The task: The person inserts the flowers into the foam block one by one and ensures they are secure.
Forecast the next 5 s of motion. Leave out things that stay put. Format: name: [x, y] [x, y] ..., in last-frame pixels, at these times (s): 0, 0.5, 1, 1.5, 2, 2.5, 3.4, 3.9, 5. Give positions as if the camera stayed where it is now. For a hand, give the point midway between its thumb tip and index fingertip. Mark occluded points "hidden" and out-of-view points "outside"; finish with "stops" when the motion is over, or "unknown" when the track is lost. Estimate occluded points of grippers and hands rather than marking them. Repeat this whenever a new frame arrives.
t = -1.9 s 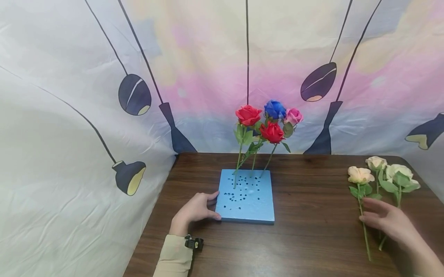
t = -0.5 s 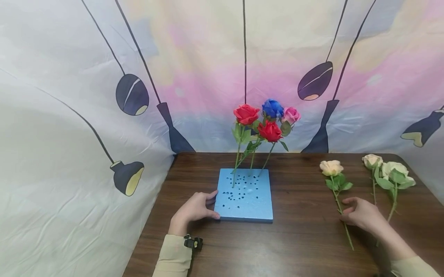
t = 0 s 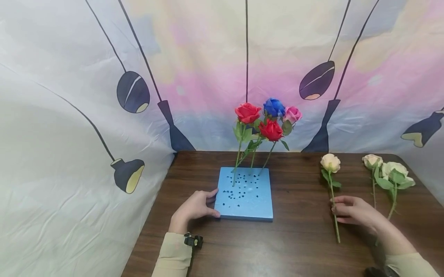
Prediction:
large peach rose: [331, 183] [334, 171] [332, 145] [312, 142] [283, 143] [270, 150] [262, 152] [262, 151] [272, 153]
right hand: [329, 205] [323, 185] [301, 169] [271, 164] [252, 164] [246, 171] [242, 172] stops

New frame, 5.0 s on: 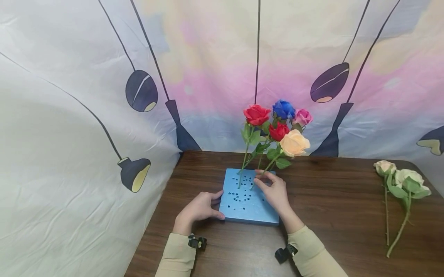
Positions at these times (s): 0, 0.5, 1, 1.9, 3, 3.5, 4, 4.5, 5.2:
right hand: [250, 176] [250, 177] [251, 176] [253, 176] [261, 178] [271, 179] [282, 181] [299, 183] [332, 181]

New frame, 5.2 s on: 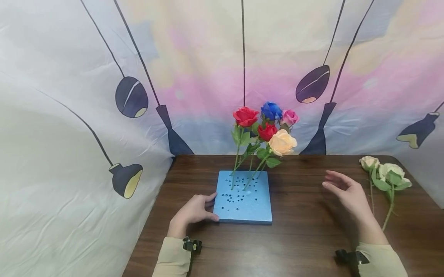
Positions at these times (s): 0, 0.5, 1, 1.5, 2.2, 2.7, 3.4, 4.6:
small peach rose: [370, 178] [370, 178] [370, 178] [370, 178] [370, 178] [367, 178] [363, 177] [362, 173]
right hand: [321, 177] [333, 177] [353, 178] [371, 182] [370, 189] unknown

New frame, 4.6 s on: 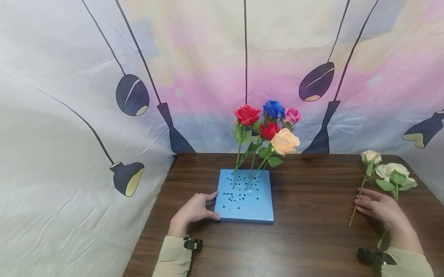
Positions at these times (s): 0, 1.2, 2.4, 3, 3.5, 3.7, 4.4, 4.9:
small peach rose: [366, 174] hidden [396, 147] [372, 141] [359, 141] [357, 141] [344, 140] [327, 142]

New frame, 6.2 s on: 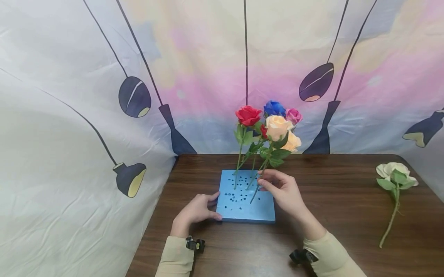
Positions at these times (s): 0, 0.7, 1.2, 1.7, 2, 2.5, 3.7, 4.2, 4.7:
small peach rose: [270, 149] [252, 153] [242, 153] [237, 155] [237, 158] [237, 159] [238, 158] stops
right hand: [254, 179] [240, 180] [231, 179] stops

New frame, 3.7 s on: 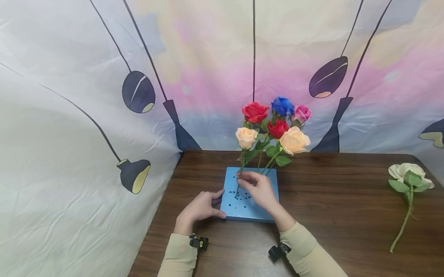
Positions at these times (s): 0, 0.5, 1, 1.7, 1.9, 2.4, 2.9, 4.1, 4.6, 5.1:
right hand: [232, 178] [234, 177] [234, 176] [237, 177] [238, 177] [240, 178] [245, 177] [385, 190] unknown

